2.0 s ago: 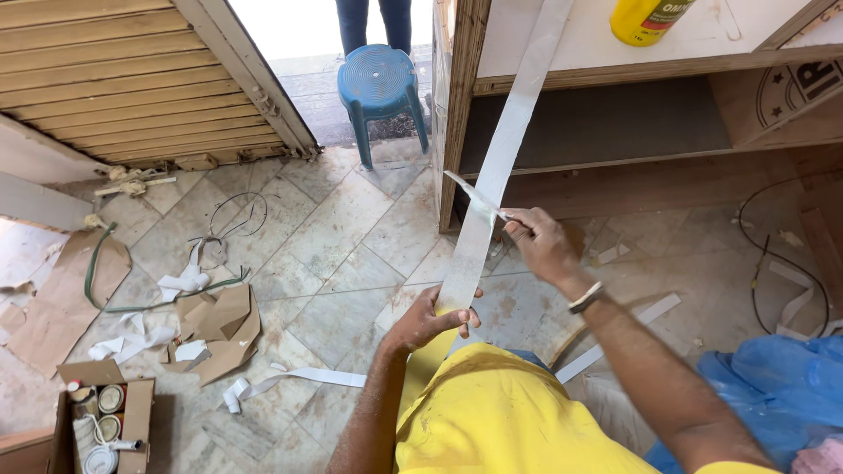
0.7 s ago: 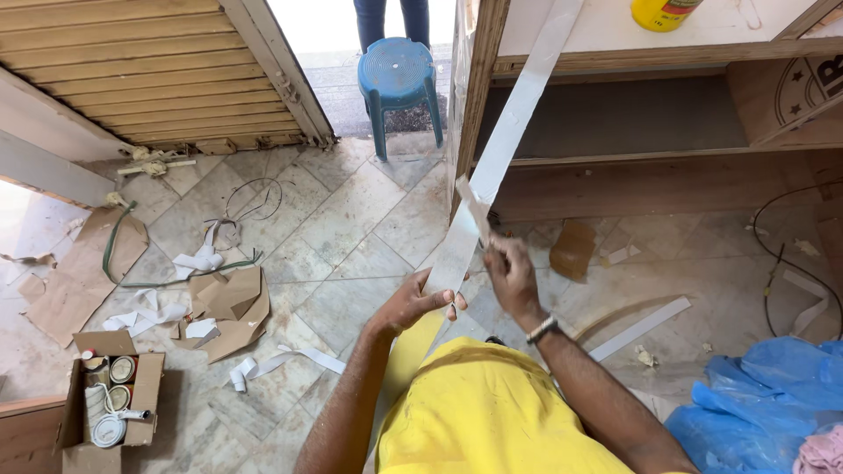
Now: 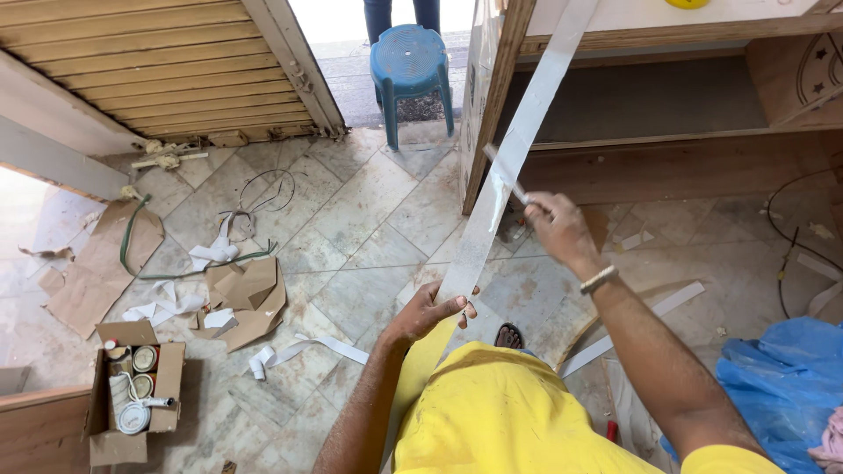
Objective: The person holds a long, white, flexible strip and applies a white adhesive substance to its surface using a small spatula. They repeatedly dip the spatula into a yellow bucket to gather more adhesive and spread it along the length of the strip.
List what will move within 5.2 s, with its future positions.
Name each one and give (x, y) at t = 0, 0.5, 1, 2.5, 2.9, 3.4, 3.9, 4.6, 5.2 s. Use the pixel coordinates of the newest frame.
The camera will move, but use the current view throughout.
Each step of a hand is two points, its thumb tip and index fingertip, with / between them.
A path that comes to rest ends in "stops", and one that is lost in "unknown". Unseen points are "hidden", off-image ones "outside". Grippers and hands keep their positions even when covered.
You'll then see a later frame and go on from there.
long white flexible strip: (501, 178) (500, 176) (499, 177) (501, 199) (506, 203) (499, 208) (510, 198) (505, 218) (487, 249)
small flat spatula: (510, 179) (500, 274) (533, 179) (483, 275) (534, 233) (471, 258) (503, 328) (476, 271) (537, 253)
left hand: (465, 301)/(474, 292) (455, 302)/(468, 292) (461, 325)/(473, 312) (460, 351)/(469, 331) (460, 363)/(468, 350) (462, 367)/(470, 351) (460, 365)/(465, 350) (467, 372)/(472, 350) (443, 376)/(464, 360)
right hand: (528, 209)/(527, 199) (511, 305)/(518, 289) (547, 206)/(547, 192) (494, 315)/(500, 299) (547, 268)/(548, 260) (499, 288)/(499, 274) (518, 351)/(520, 339) (495, 306)/(496, 290) (552, 298)/(554, 285)

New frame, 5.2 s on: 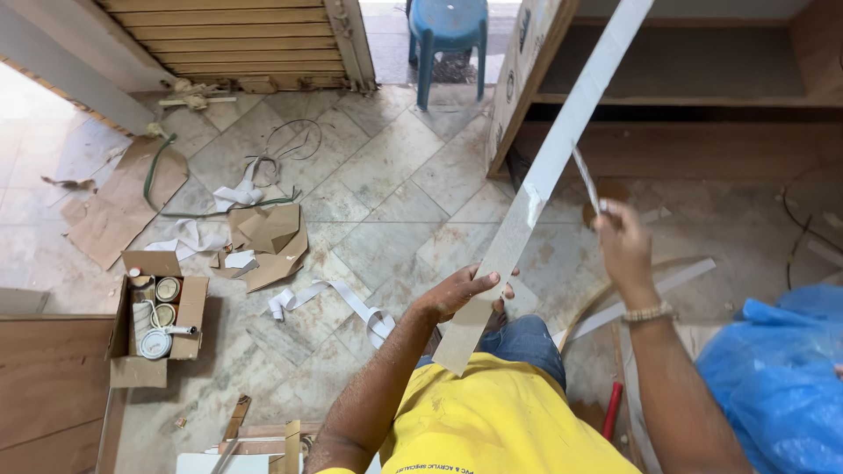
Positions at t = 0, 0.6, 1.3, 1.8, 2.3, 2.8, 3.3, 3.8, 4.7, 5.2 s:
long white flexible strip: (551, 161) (543, 158) (541, 153) (531, 145) (527, 156) (525, 159) (523, 162) (529, 168) (561, 158) (574, 157)
small flat spatula: (587, 182) (507, 209) (543, 194) (495, 260) (549, 192) (482, 216) (524, 244) (492, 238) (530, 258) (567, 243)
left hand: (499, 278)/(513, 273) (494, 284)/(505, 271) (479, 292)/(487, 276) (463, 282)/(472, 266) (456, 282)/(473, 272) (462, 287)/(474, 273) (460, 290)/(474, 272) (484, 301)/(489, 277) (510, 311)/(513, 284) (537, 197)/(559, 214)
right hand: (598, 224)/(600, 214) (520, 252)/(522, 238) (551, 227)/(553, 215) (499, 297)/(506, 281) (554, 228)/(556, 218) (496, 261)/(504, 243) (532, 283)/(536, 277) (516, 264)/(517, 251) (515, 293)/(532, 277) (543, 290)/(563, 271)

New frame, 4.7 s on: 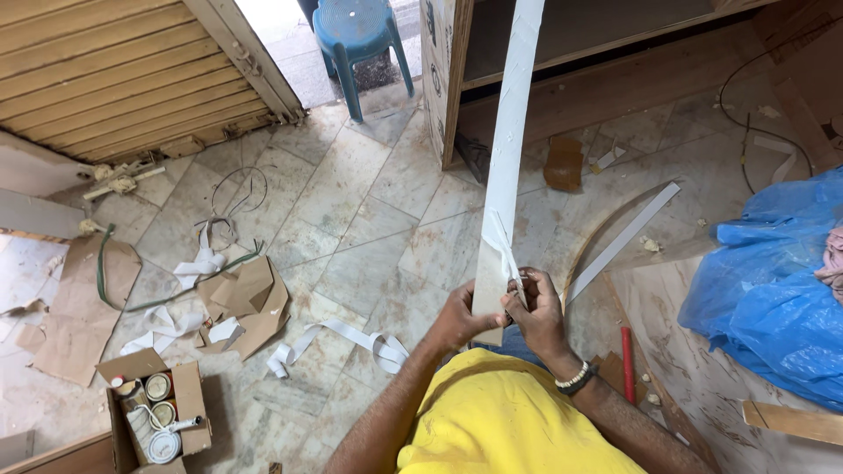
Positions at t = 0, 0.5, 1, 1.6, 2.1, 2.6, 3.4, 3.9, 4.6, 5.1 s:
long white flexible strip: (507, 151) (519, 142) (526, 127) (502, 121) (502, 105) (497, 112) (497, 110) (505, 112) (508, 107) (501, 102)
small flat spatula: (508, 257) (539, 233) (587, 199) (530, 180) (509, 196) (537, 167) (512, 237) (523, 181) (520, 206) (538, 236)
left hand: (505, 319)/(500, 287) (497, 193)/(522, 201) (505, 168)/(537, 167) (480, 137)/(512, 147) (480, 121)/(506, 131) (477, 117)/(501, 129) (479, 113)/(503, 124) (483, 114)/(523, 128) (484, 127)/(522, 137) (478, 127)/(516, 138)
right hand: (504, 296)/(516, 274) (530, 288)/(543, 261) (593, 249)/(591, 229) (559, 203)/(552, 191) (528, 236)/(528, 220) (556, 192)/(549, 184) (538, 267)/(534, 252) (552, 210)/(547, 197) (551, 241)/(543, 222) (567, 259)/(562, 243)

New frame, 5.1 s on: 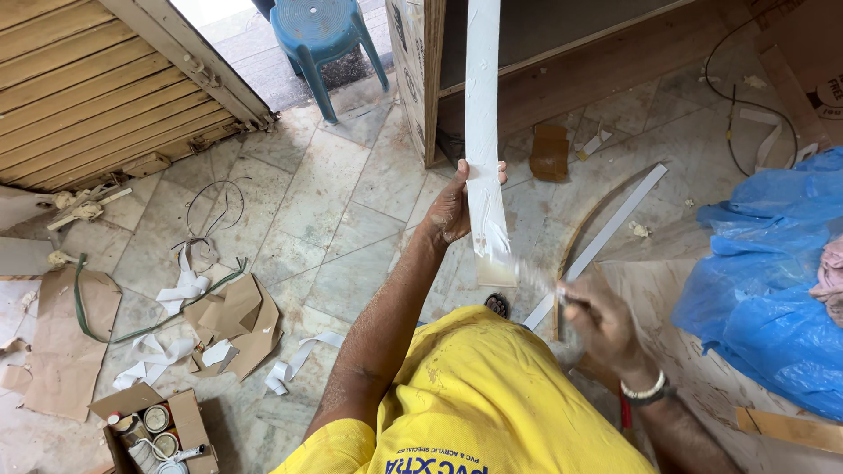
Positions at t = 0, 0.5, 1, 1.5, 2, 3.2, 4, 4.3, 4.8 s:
long white flexible strip: (482, 129) (481, 129) (473, 126) (475, 128) (478, 131) (475, 129) (475, 123) (473, 104) (473, 90)
small flat spatula: (529, 276) (508, 257) (513, 284) (493, 259) (500, 216) (539, 243) (535, 249) (496, 256) (498, 230)
right hand: (562, 302)/(555, 283) (545, 290)/(536, 270) (564, 314)/(548, 289) (544, 288)/(530, 266) (538, 246)/(530, 231) (573, 279)/(566, 265) (572, 279)/(561, 271) (536, 282)/(529, 269) (533, 257)/(524, 244)

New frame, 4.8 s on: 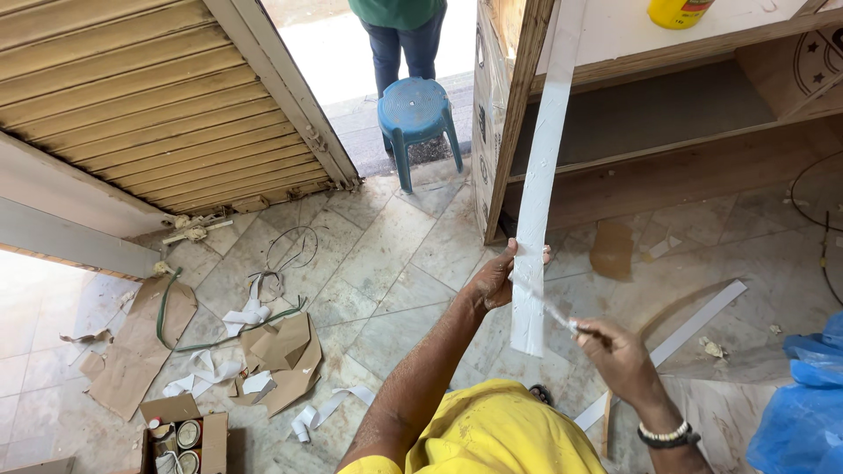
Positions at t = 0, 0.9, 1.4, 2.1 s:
long white flexible strip: (540, 178) (532, 206) (532, 208) (535, 167)
small flat spatula: (548, 307) (522, 313) (514, 367) (569, 323)
right hand: (581, 340)/(573, 326) (565, 341)/(556, 332) (570, 386)/(561, 368) (609, 361)/(600, 344)

